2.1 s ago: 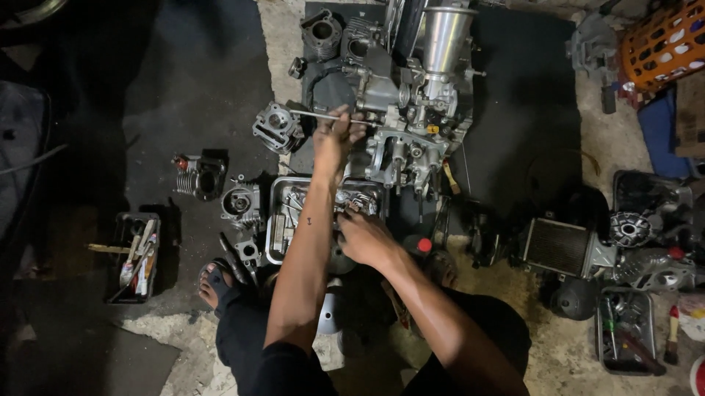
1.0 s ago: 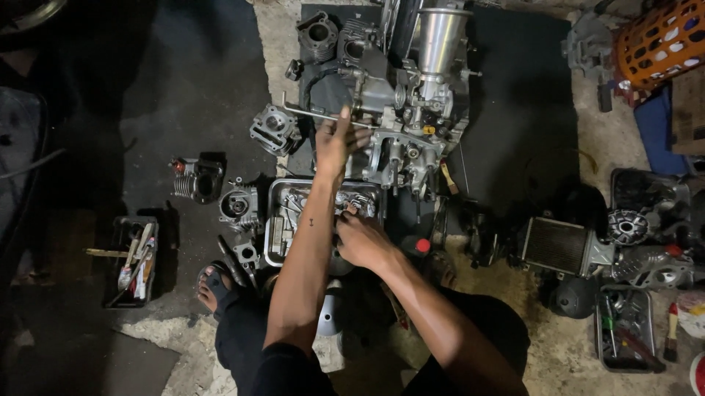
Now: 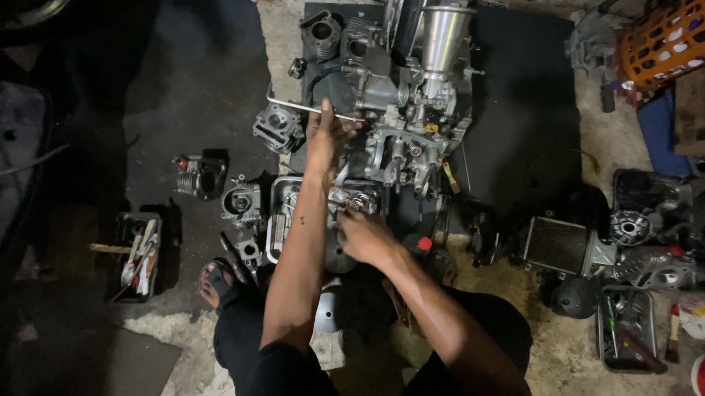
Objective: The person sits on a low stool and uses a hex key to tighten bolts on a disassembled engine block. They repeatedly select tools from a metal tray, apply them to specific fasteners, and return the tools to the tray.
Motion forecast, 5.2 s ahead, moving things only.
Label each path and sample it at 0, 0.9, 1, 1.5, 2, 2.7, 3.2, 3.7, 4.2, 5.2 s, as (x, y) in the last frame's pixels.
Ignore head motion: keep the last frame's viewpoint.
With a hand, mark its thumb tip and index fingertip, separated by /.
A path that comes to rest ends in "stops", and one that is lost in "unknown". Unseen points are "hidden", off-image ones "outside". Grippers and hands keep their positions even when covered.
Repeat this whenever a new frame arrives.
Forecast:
long silver L-shaped hex key: (310, 109) (260, 203) (256, 212) (154, 258) (188, 256) (301, 270) (338, 274) (321, 272) (304, 299) (254, 304)
left hand: (322, 100)/(332, 108) (280, 223)/(296, 228) (269, 235)/(288, 239) (189, 271)/(202, 278) (193, 285)/(195, 279) (286, 290)/(282, 283) (322, 276)/(321, 280) (303, 280)/(297, 274) (310, 308)/(308, 302) (256, 318)/(262, 319)
right hand: (339, 239)/(337, 223) (314, 224)/(314, 228) (309, 230)/(308, 234) (329, 294)/(329, 290) (298, 304)/(305, 295) (343, 251)/(343, 255) (359, 291)/(360, 278) (361, 266)/(356, 269) (334, 286)/(335, 287) (317, 251)/(332, 232)

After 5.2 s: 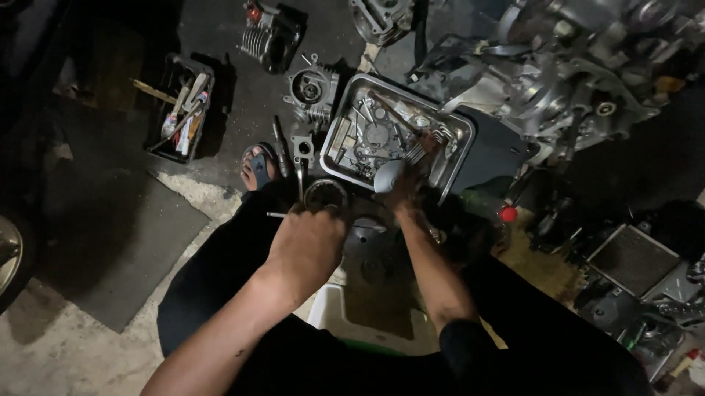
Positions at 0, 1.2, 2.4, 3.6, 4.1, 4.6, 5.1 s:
long silver L-shaped hex key: (325, 222) (440, 280) (450, 235) (427, 206) (400, 206) (347, 193) (329, 206)
round grey metal pulley disc: (392, 178) (453, 235) (538, 183) (489, 166) stops
left hand: (326, 240)/(328, 241) (364, 226)/(359, 232) (372, 239)/(365, 241) (353, 234)/(374, 223) (341, 244)/(361, 237) (331, 259)/(350, 242) (336, 247)/(343, 251)
right hand: (385, 177)/(407, 161) (430, 244)/(471, 228) (512, 188)/(561, 180) (527, 170)/(548, 152) (496, 199)/(494, 200) (412, 143)/(417, 131) (411, 152)/(418, 141)

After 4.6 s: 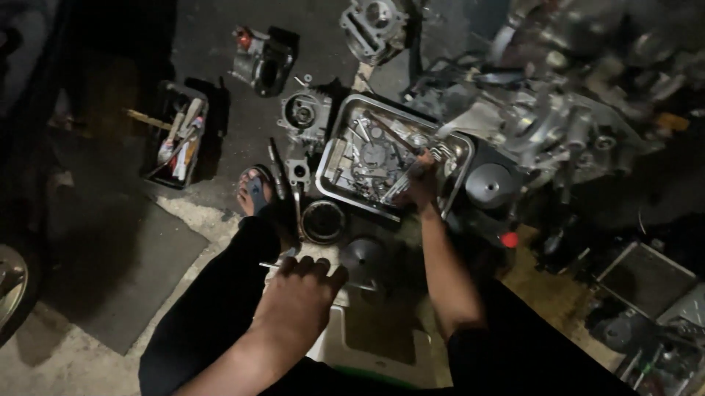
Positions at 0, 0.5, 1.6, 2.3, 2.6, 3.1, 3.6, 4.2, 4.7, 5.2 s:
long silver L-shaped hex key: (315, 276) (325, 272) (419, 265) (418, 237) stops
left hand: (320, 304)/(341, 284) (326, 291)/(334, 293) (378, 266)/(380, 267) (362, 278)/(366, 274) (364, 277)/(367, 271) (363, 283)/(369, 274) (374, 279)/(379, 274) (376, 278)/(376, 275) (374, 284)/(368, 270) (379, 287)/(374, 263)
right hand: (410, 167)/(415, 154) (410, 175)/(418, 162) (453, 246)/(446, 241) (420, 254)/(418, 250) (418, 261)/(416, 257) (430, 262)/(422, 256) (445, 269)/(451, 266) (408, 266)/(409, 261) (412, 269)/(412, 274) (462, 272)/(458, 270)

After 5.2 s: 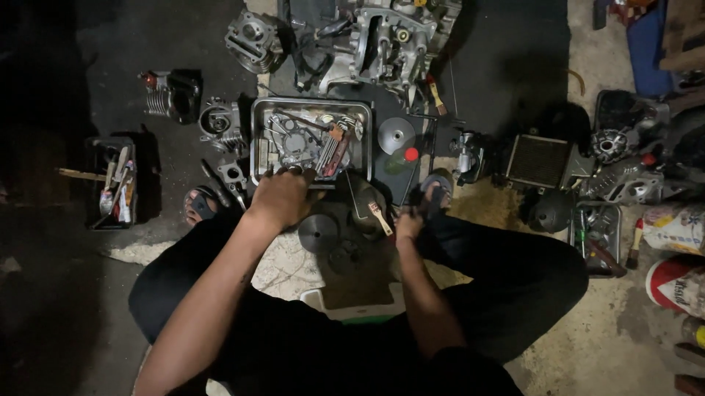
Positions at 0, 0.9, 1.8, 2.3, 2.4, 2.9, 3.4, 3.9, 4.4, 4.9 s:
dark T-handle socket wrench: (433, 144) (433, 144) (439, 143) (444, 138) (451, 136) (503, 127) (557, 95) (393, 124) (303, 206) (302, 203)
left hand: (308, 206)/(301, 194) (302, 216)/(302, 219) (314, 202)/(306, 208) (330, 205)/(305, 204) (309, 212)/(295, 213) (312, 214)/(301, 198) (343, 198)/(335, 177) (306, 175)/(335, 135) (306, 162)/(317, 181) (319, 162)/(324, 167)
right hand: (404, 210)/(400, 210) (448, 197)/(442, 198) (422, 199)/(422, 205) (451, 191)/(443, 186) (442, 187)/(436, 187) (487, 157)/(478, 158) (452, 152)/(453, 142) (352, 170)/(351, 157) (334, 175)/(330, 165) (322, 218)/(310, 186)

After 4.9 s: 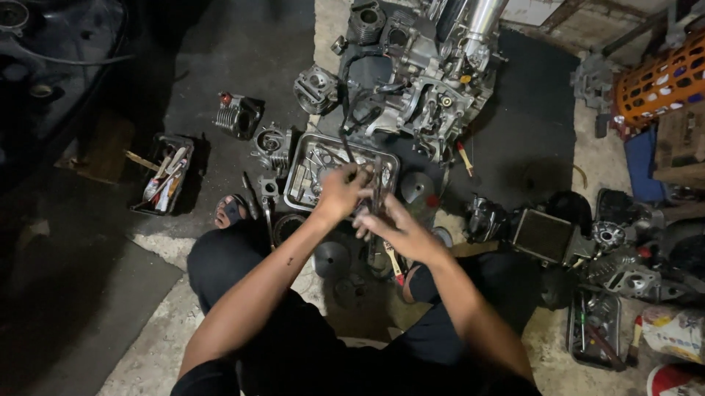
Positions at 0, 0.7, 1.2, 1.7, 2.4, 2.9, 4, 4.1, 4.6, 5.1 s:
dark T-handle socket wrench: (370, 189) (394, 178) (396, 159) (398, 157) stops
left hand: (372, 177)/(372, 184) (397, 159)/(398, 150) (402, 154)/(402, 142) (403, 155)/(406, 143) (403, 154)/(407, 145) (405, 156)/(409, 146) (399, 155)/(405, 143) (398, 154)/(403, 142) (404, 154)/(401, 140) (399, 155)/(396, 143)
right hand: (370, 217)/(362, 192) (376, 201)/(374, 196) (379, 190)/(379, 188) (379, 188)/(380, 186) (378, 191)/(380, 183) (377, 194)/(381, 183) (381, 201)/(377, 188) (381, 201)/(376, 188) (377, 194)/(379, 182) (371, 193)/(379, 185)

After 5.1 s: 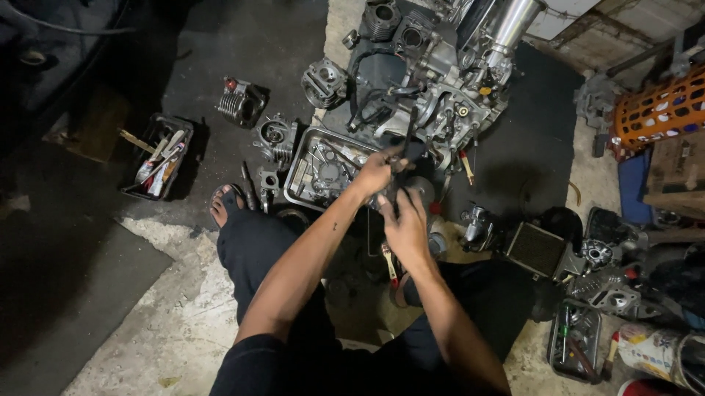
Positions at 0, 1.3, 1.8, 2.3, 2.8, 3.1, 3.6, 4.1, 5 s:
dark T-handle socket wrench: (403, 160) (379, 198) (361, 182) (385, 177) (390, 156) (394, 159) (387, 169) (360, 172) (339, 165)
left hand: (409, 161)/(407, 149) (405, 186)/(387, 197) (366, 136)/(352, 149) (404, 159)/(397, 159) (398, 165)/(392, 141) (401, 149)/(406, 137) (393, 149)/(401, 139) (353, 118)/(353, 114) (347, 136)/(324, 120)
right hand: (380, 199)/(388, 192) (386, 214)/(390, 199) (389, 205)/(387, 196) (381, 209)/(395, 192) (387, 237)/(392, 201) (383, 238)/(382, 222) (392, 233)/(395, 219) (390, 243)/(387, 221) (354, 222)/(351, 235)

